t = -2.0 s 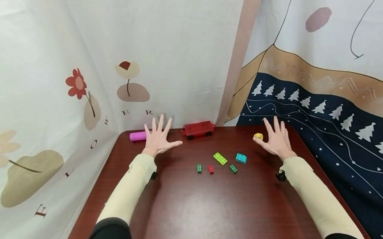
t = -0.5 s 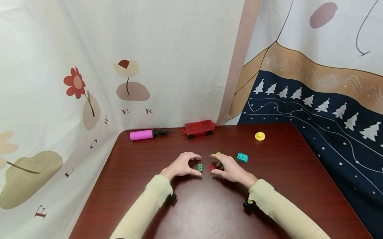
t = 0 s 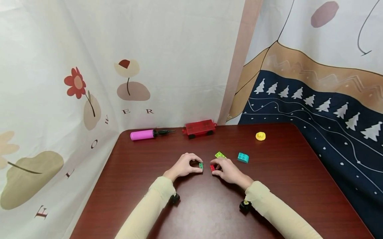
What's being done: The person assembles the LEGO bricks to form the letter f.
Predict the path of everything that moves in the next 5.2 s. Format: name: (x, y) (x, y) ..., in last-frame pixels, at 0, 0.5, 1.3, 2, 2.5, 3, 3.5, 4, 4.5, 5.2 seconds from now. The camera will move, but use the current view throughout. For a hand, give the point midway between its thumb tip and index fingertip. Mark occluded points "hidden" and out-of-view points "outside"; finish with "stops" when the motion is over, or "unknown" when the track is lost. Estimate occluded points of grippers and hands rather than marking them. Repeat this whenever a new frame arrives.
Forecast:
small red LEGO brick: (212, 168) (211, 166) (202, 163) stops
right hand: (206, 168) (204, 167) (196, 164) (195, 164) (195, 165) (198, 163) (211, 158) (212, 162) (214, 157) (212, 155)

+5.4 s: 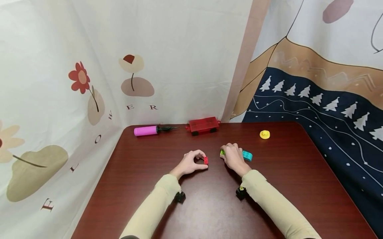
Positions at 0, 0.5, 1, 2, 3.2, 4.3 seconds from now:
lime green flat LEGO plate: (223, 153) (215, 152) (210, 156) (208, 159) stops
right hand: (215, 153) (206, 152) (201, 155) (198, 159) (199, 160) (217, 154)

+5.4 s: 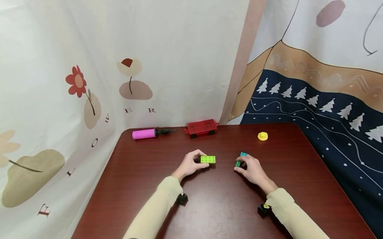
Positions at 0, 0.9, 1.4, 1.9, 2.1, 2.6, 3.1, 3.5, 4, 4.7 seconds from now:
small green LEGO brick: (238, 164) (216, 154) (208, 156) stops
right hand: (230, 165) (208, 155) (200, 157) (199, 158) (198, 158) (198, 158) (198, 158) (198, 158) (199, 158) (231, 152)

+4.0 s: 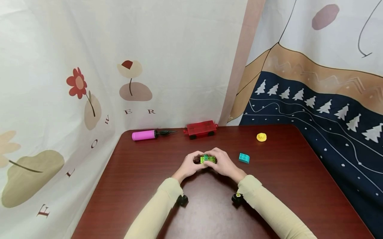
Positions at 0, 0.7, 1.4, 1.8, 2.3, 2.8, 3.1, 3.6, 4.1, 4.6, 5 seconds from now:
turquoise LEGO brick: (244, 158) (244, 158) (244, 157) (244, 157) (240, 154) (229, 152) (221, 151) (212, 154) (210, 154) stops
right hand: (198, 159) (230, 153) (238, 158) (236, 158) (232, 155) (219, 151) (212, 151) (204, 155) (201, 156) stops

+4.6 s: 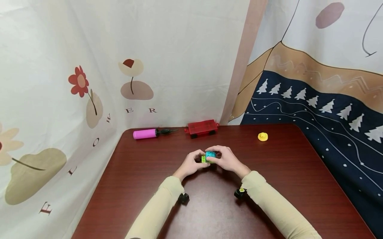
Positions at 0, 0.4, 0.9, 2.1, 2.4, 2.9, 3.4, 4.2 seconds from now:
lime green flat LEGO plate: (205, 159) (204, 160) (204, 159) (207, 157) (209, 155) stops
turquoise LEGO brick: (211, 155) (210, 155) (210, 155) (211, 149) (213, 147) stops
left hand: (204, 161) (203, 161) (203, 161) (202, 155) (203, 153) (207, 154) stops
right hand: (201, 155) (199, 155) (199, 156) (201, 148) (205, 146) (206, 145) (207, 145) (208, 150)

